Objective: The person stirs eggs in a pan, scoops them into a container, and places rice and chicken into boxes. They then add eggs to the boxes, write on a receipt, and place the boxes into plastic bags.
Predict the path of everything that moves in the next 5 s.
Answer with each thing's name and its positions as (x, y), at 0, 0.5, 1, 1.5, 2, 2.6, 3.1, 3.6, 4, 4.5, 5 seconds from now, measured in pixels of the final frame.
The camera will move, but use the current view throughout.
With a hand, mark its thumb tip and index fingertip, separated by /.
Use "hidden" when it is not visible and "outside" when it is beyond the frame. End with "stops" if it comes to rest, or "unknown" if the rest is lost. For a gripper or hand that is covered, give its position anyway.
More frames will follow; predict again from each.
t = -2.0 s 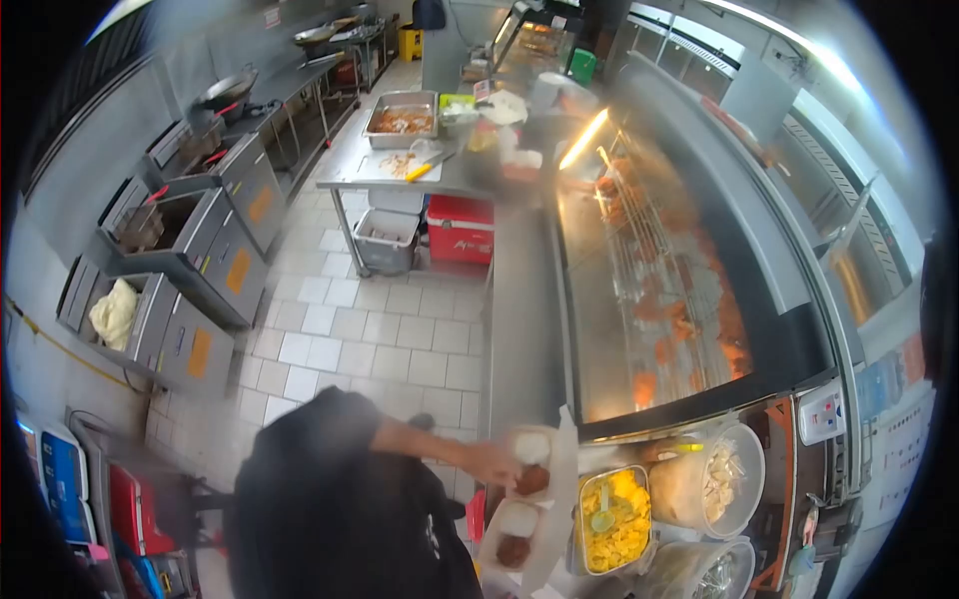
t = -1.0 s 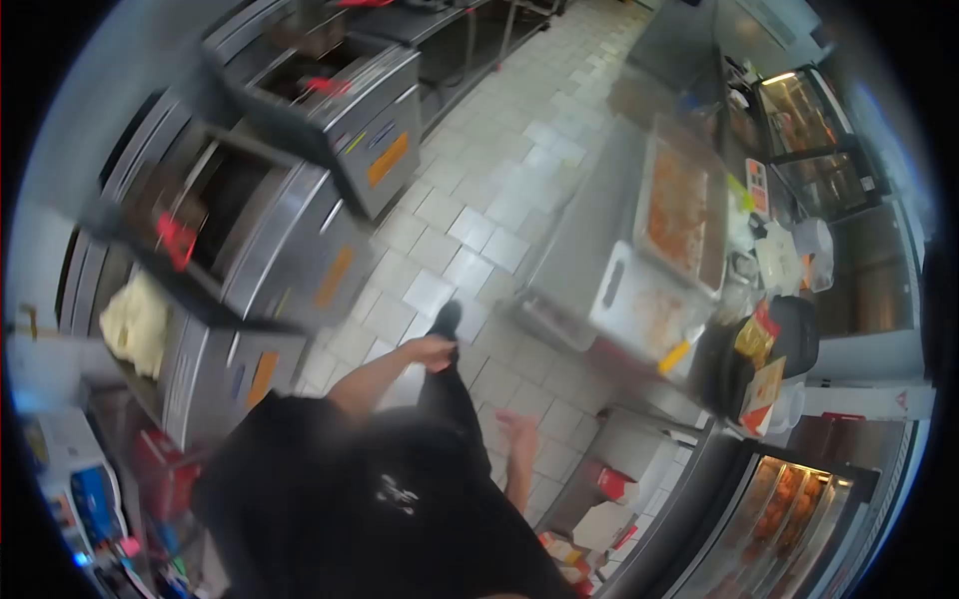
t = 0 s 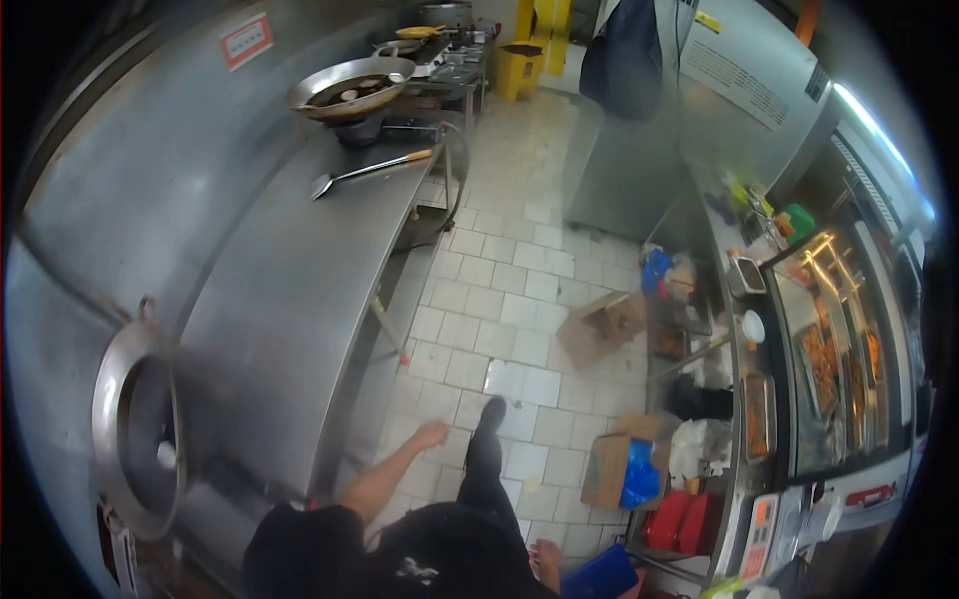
yellow spatula: hidden hidden (464, 15) (455, 15) (448, 15) (444, 15) (437, 13) (447, 11) (434, 11) (447, 8) (435, 9)
left hand: (447, 430)/(445, 434) (494, 213)/(491, 223) (519, 89)/(520, 94) (504, 60)/(508, 63) (467, 27)/(467, 28) (446, 34)/(447, 36) stops
right hand: (534, 538)/(531, 540) (555, 226)/(552, 231) (560, 200)/(555, 205) (537, 97)/(537, 104) (433, 29)/(431, 31) (432, 23)/(430, 25) (424, 21)/(422, 22) (434, 21)/(431, 22) (420, 18)/(420, 19) (432, 16)/(429, 17) (422, 14)/(419, 14)

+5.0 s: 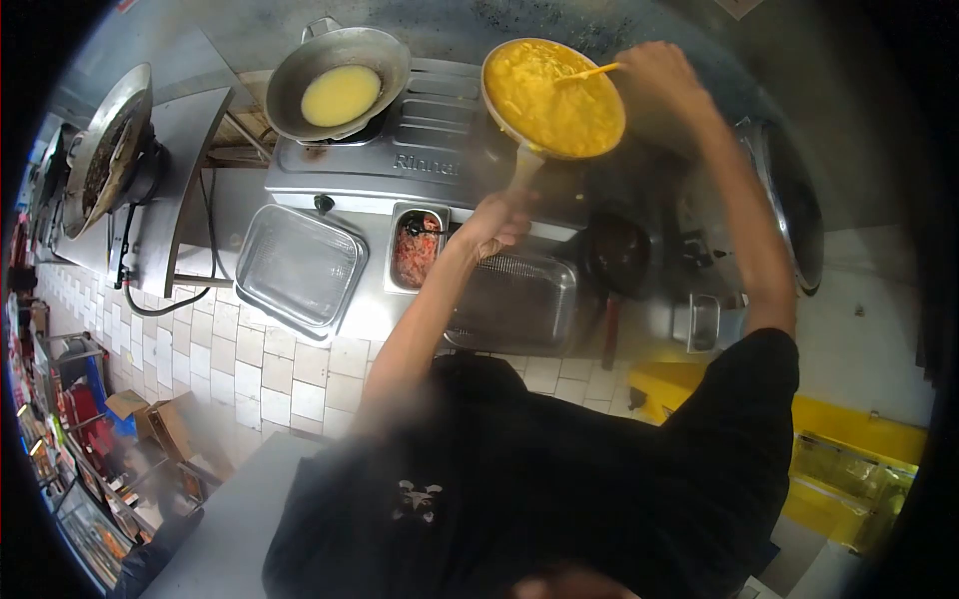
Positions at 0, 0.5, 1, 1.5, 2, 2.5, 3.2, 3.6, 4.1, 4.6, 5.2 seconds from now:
yellow spatula: (584, 75) (616, 133) (592, 69) (634, 112) (608, 54) (518, 25) (605, 68) (610, 48) (559, 52) (600, 48) (586, 64)
right hand: (629, 69)/(625, 62) (649, 108)/(651, 105) (614, 63)/(617, 59) (661, 92)/(663, 87) (625, 42)/(628, 41) (534, 7)/(536, 8) (642, 67)/(636, 61) (642, 53)/(641, 55) (580, 58)/(578, 58) (644, 54)/(637, 49) (613, 71)/(614, 74)

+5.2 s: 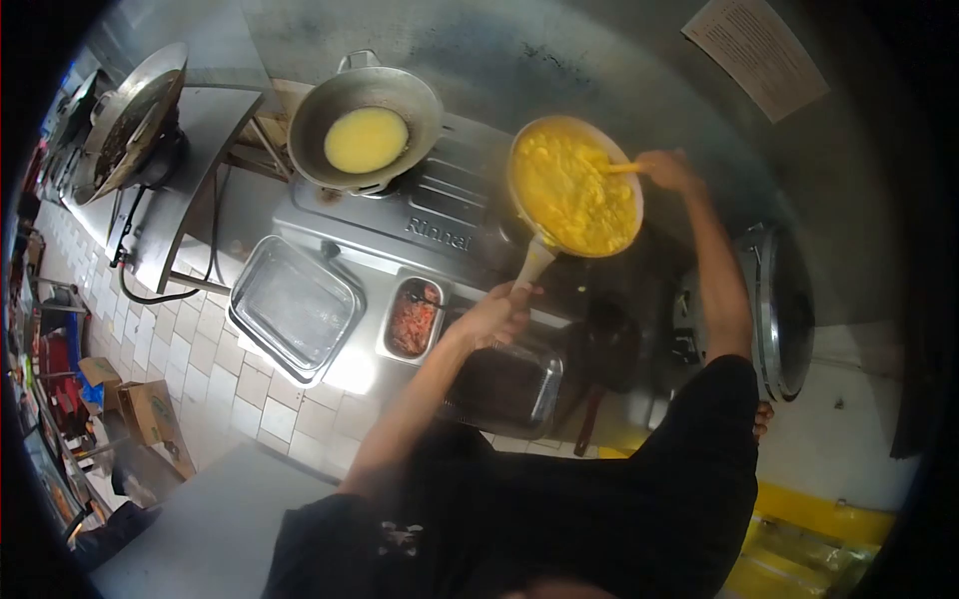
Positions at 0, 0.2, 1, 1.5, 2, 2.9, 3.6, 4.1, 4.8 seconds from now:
yellow spatula: (619, 168) (613, 171) (604, 204) (618, 192) (620, 210) (574, 209) (572, 179) (617, 142) (570, 146)
right hand: (640, 167)/(641, 168) (631, 173)/(629, 170) (668, 216)/(654, 203) (649, 213)/(647, 209) (644, 214)/(646, 218) (614, 215)/(616, 212) (586, 186)/(588, 187) (665, 143)/(665, 143) (599, 130)/(597, 131)

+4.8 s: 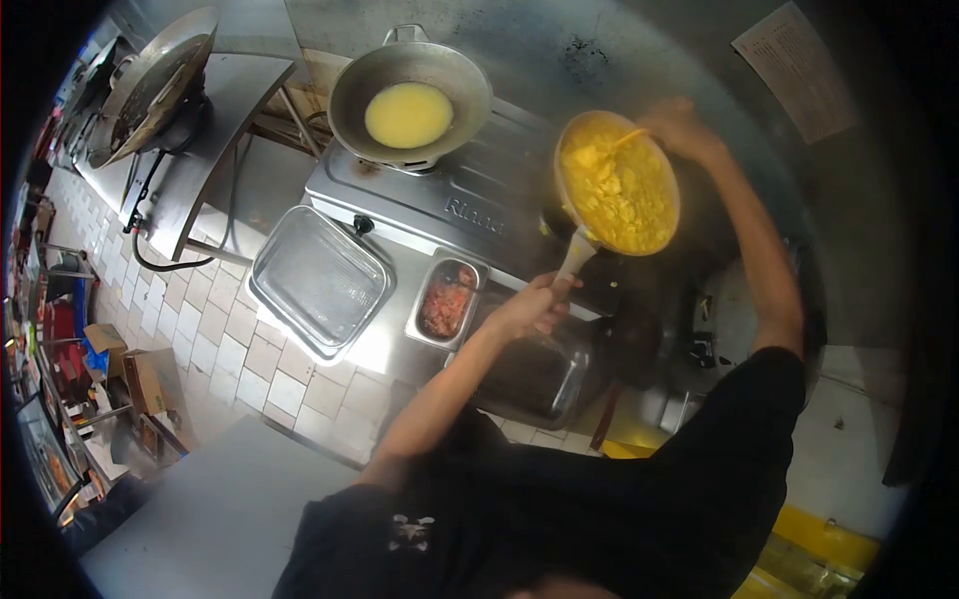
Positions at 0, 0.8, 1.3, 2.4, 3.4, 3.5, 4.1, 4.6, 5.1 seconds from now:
yellow spatula: (617, 144) (664, 189) (644, 206) (662, 227) (655, 238) (642, 229) (647, 182) (638, 211) (606, 200)
frying pan of scrambled eggs with a cream handle: (616, 183) (621, 189) (623, 194) stops
right hand: (647, 131)/(644, 132) (681, 192)/(682, 194) (674, 215)/(674, 214) (700, 232)/(703, 225) (676, 240)/(677, 236) (663, 233)/(665, 231) (689, 197)/(696, 198) (656, 212)/(655, 216) (657, 220)/(659, 212)

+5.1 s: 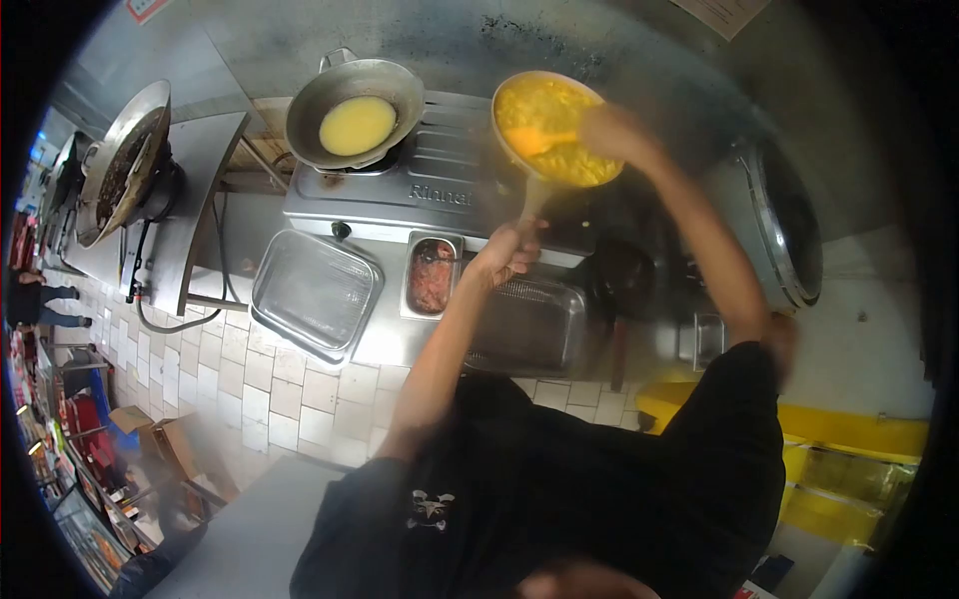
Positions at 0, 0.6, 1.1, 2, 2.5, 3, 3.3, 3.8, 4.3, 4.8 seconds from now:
yellow spatula: (542, 139) (587, 119) (604, 143) (578, 115) (567, 123) (585, 118) (578, 116) (601, 135) (519, 185) (520, 203)
right hand: (593, 141)/(595, 135) (616, 129)/(614, 132) (625, 149)/(626, 149) (608, 126)/(611, 126) (611, 137)/(612, 138) (615, 129)/(616, 129) (617, 130)/(616, 128) (632, 147)/(635, 145) (541, 218)/(551, 216) (523, 219)/(542, 225)

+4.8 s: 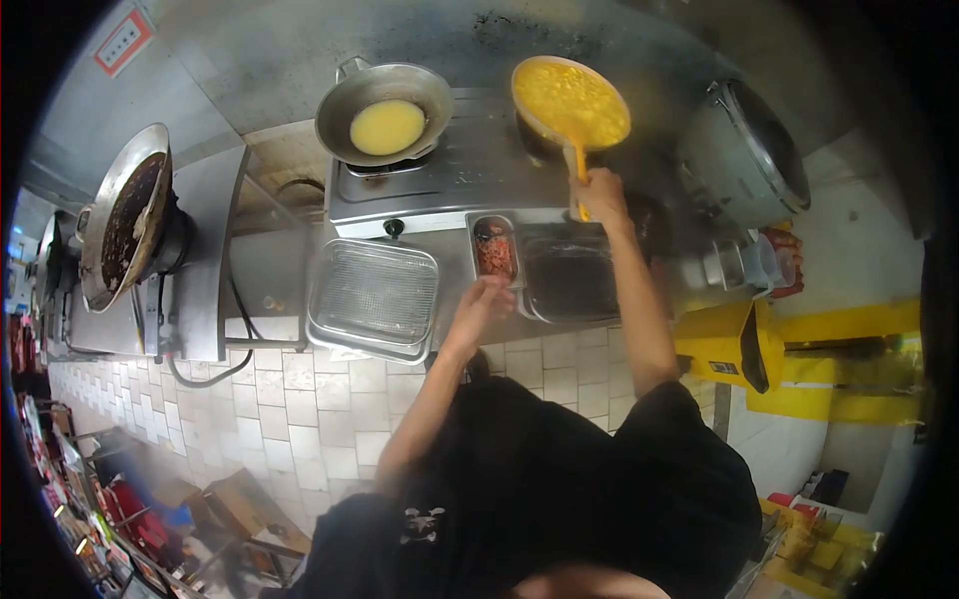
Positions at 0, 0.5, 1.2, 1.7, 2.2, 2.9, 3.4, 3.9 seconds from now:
yellow spatula: (580, 162) (437, 229) hidden hidden hidden hidden hidden hidden
left hand: (497, 283)/(508, 283) (289, 410)/(304, 422) unknown
right hand: (572, 180)/(586, 184) (291, 372)/(295, 380) (169, 422)/(169, 417) (105, 420)/(106, 418) (106, 386)/(110, 384) (71, 398)/(74, 395) (66, 389)/(68, 388) (57, 437)/(59, 436)

